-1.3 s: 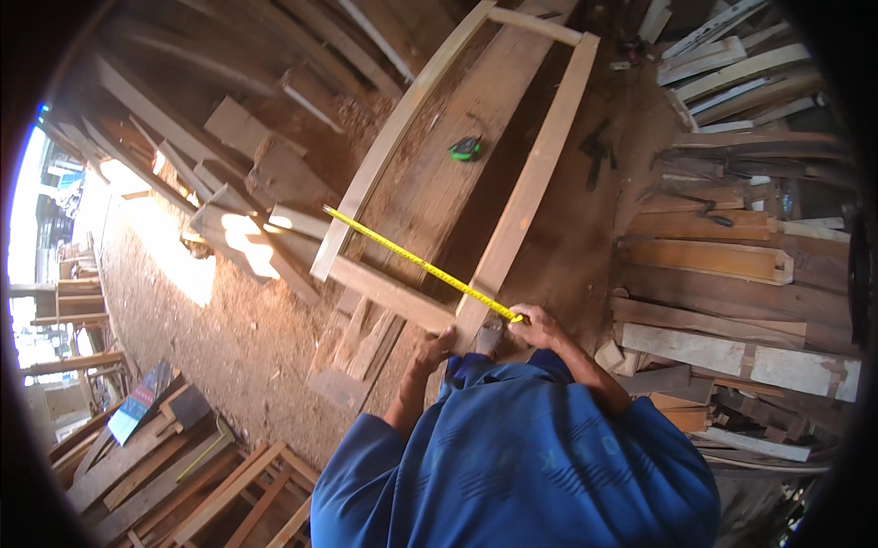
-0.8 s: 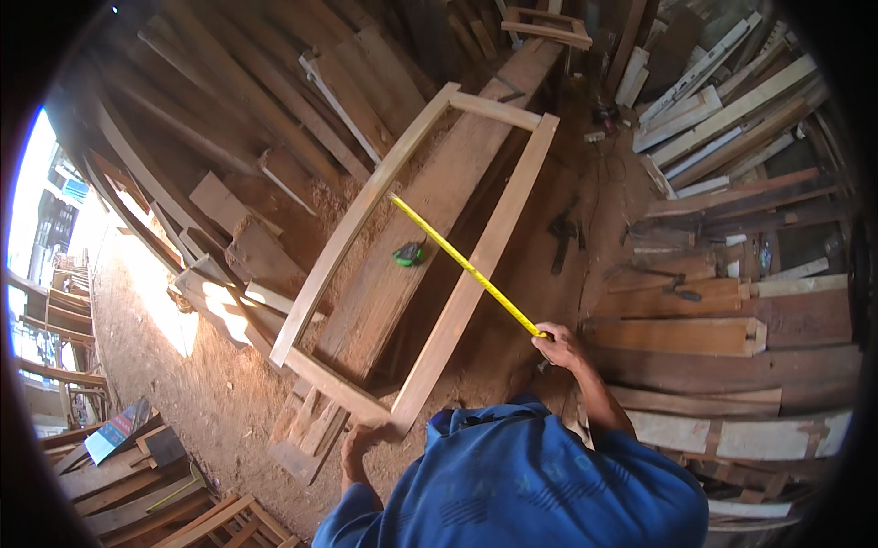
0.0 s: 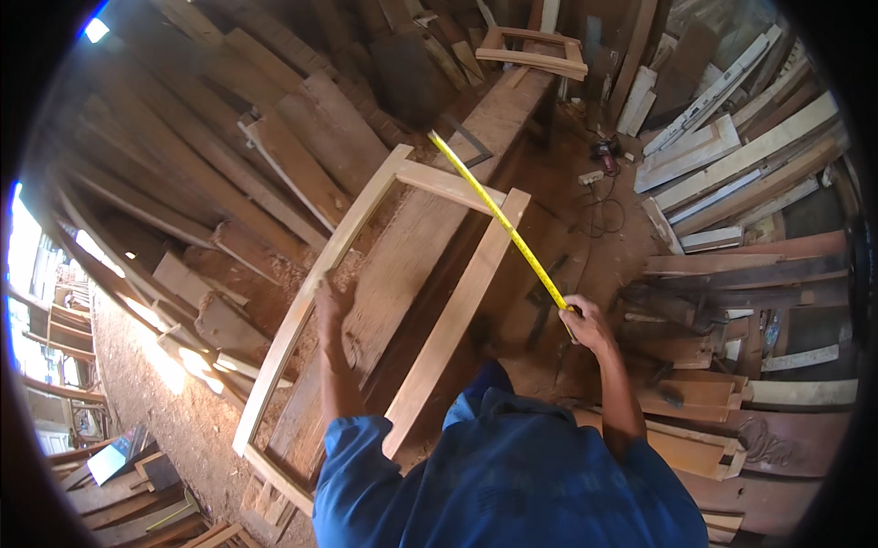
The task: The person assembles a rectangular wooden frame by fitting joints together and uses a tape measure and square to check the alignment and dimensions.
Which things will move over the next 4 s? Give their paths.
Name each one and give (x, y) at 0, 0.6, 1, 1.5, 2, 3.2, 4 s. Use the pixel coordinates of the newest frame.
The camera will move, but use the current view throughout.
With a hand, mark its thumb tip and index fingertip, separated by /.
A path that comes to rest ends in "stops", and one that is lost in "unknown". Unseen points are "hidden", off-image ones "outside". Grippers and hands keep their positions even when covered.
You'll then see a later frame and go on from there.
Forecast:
yellow tape measure: (571, 311) (529, 228) (530, 231) (518, 231) (540, 245) hidden (483, 183)
left hand: (356, 281)/(333, 269) (360, 219)/(346, 221) (365, 215)/(352, 223) (363, 221)/(350, 228) (363, 216)/(350, 227) (481, 247)/(470, 247) (513, 225)/(512, 239)
right hand: (562, 314)/(564, 305) (521, 226)/(525, 226) (520, 230)/(526, 231) (513, 235)/(515, 226) (535, 251)/(536, 241) (486, 154)/(491, 145) (481, 168)/(484, 172)

